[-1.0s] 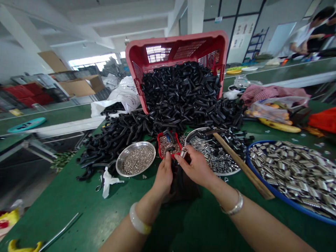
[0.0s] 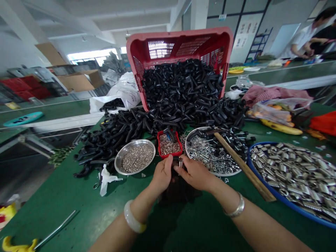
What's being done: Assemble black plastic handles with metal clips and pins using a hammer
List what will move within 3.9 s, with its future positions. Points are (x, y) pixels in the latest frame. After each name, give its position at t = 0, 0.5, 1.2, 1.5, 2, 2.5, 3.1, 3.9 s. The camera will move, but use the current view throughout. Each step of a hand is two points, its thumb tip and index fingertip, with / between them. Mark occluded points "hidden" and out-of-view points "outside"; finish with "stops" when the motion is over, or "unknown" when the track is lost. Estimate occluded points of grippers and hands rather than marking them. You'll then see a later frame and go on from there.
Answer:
black plastic handle assembly with metal clip: (176, 165) (176, 163) (178, 174) (176, 174) (176, 174) (176, 174) (178, 174) (179, 176)
left hand: (172, 154)/(177, 167) (176, 158)/(175, 153) (188, 191)/(179, 158) (176, 158)/(171, 150) (168, 143)/(167, 144) (171, 160)/(172, 157) (178, 164)/(175, 164) (184, 186)/(177, 167)
right hand: (175, 166)/(178, 162) (175, 158)/(173, 156) (170, 146)/(171, 146) (173, 144)/(172, 144) (187, 157)/(182, 155) (190, 162)/(189, 163) (192, 166)/(186, 162) (194, 172)/(187, 164)

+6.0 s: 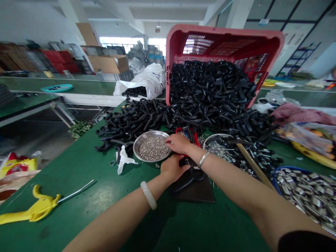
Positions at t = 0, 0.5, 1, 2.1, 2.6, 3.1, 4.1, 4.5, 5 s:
left hand: (190, 166)/(183, 158) (159, 150)/(157, 148) (161, 149)/(161, 149) (188, 164)/(189, 163) (188, 163)/(190, 163) (187, 159)/(184, 163) (166, 148)/(167, 147) (181, 164)/(183, 161) (190, 169)/(199, 159)
right hand: (168, 144)/(167, 144) (161, 146)/(162, 145) (184, 152)/(184, 151) (205, 167)/(200, 161) (203, 168)/(197, 164) (186, 159)/(184, 159) (194, 170)/(192, 170) (196, 175)/(191, 172) (201, 185)/(194, 174)

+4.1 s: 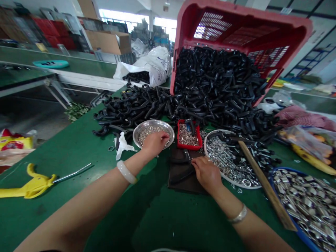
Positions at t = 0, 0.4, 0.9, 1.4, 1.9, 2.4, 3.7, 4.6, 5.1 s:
wooden-handled hammer: (261, 178) (261, 178) (261, 178) (261, 178) (261, 178) (261, 178) (242, 193) (247, 180) (228, 187)
black plastic handle assembly with metal clip: (186, 169) (185, 169) (192, 169) (195, 168) (198, 169) (198, 169) (198, 170) (193, 167) (190, 169)
left hand: (168, 139)/(169, 138) (182, 156)/(184, 153) (190, 162)/(201, 152) (191, 162)/(202, 157) (192, 165)/(206, 163) (186, 163)/(196, 159) (188, 176)/(195, 165) (187, 175)/(186, 156) (186, 176)/(185, 156)
right hand: (195, 163)/(192, 163) (196, 168)/(191, 165) (200, 178)/(194, 167) (202, 178)/(196, 167) (202, 178)/(197, 168) (224, 174)/(220, 162) (266, 226)/(256, 198) (259, 214)/(257, 188) (250, 213)/(239, 188)

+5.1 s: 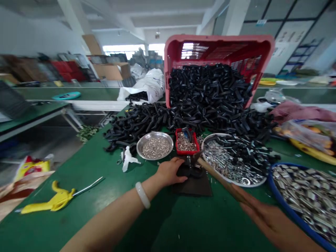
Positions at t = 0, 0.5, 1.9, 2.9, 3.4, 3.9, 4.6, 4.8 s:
wooden-handled hammer: (223, 183) (269, 171) (278, 174) stops
black plastic handle assembly with metal clip: (188, 171) (133, 177) hidden (134, 176) stops
black plastic handle: hidden hidden (196, 135) (221, 160) (220, 154) (209, 167) (213, 174) (211, 174)
silver metal clip: hidden hidden hidden (255, 176) (250, 174) (225, 162) (229, 162) (229, 157)
left hand: (186, 178)/(184, 160) (137, 179)/(130, 170) (199, 138)/(197, 133) (227, 166)/(224, 162) (231, 161)/(229, 159) (218, 159)/(218, 160) (219, 161)/(219, 163) (225, 168)/(220, 170)
right hand: (244, 205)/(232, 183) (262, 167)/(261, 159) unknown

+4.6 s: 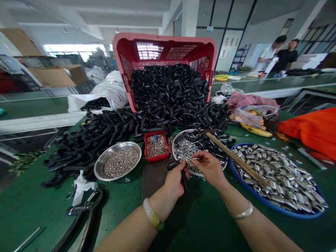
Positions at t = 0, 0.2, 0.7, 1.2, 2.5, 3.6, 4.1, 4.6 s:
black plastic handle: (182, 175) (179, 176) (177, 183) (168, 184) (172, 179) (166, 175) (158, 169) (155, 172)
silver metal clip: (192, 160) (190, 155) (184, 161) (193, 158) (177, 162) (172, 157) (162, 152) (156, 155)
left hand: (185, 160)/(185, 163) (190, 166)/(188, 169) (187, 173)/(184, 174) (178, 169)/(177, 173) (174, 159)/(176, 167) (167, 158)/(172, 162) (155, 158)/(164, 163) (150, 167)/(159, 170)
right hand: (192, 160)/(193, 156) (191, 157)/(189, 150) (183, 162)/(177, 156) (190, 164)/(189, 162) (181, 161)/(175, 160) (176, 156)/(174, 155) (162, 170)/(161, 163) (164, 184)/(157, 173)

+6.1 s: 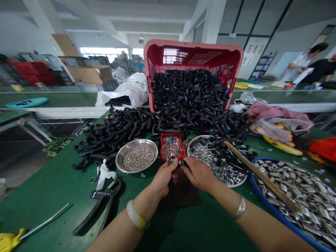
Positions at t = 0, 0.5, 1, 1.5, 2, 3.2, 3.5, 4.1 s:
wooden-handled hammer: (257, 172) (257, 172) (257, 172) (257, 172) (253, 169) (254, 169) (257, 161) hidden
black plastic handle: (176, 170) (179, 171) (178, 173) (177, 175) (177, 175) (179, 176) (180, 176) (177, 176)
silver metal clip: (173, 160) (176, 161) (183, 170) (190, 177) stops
left hand: (179, 158)/(177, 164) (182, 163)/(179, 168) (184, 188)/(182, 174) (181, 165)/(179, 156) (177, 147)/(175, 148) (184, 165)/(180, 166) (186, 170)/(183, 169) (182, 188)/(179, 169)
right hand: (182, 163)/(182, 165) (182, 167)/(184, 171) (186, 172)/(182, 167) (214, 163)/(214, 158) (248, 170)/(248, 162) (252, 170)/(251, 162) (257, 168)/(258, 162) unknown

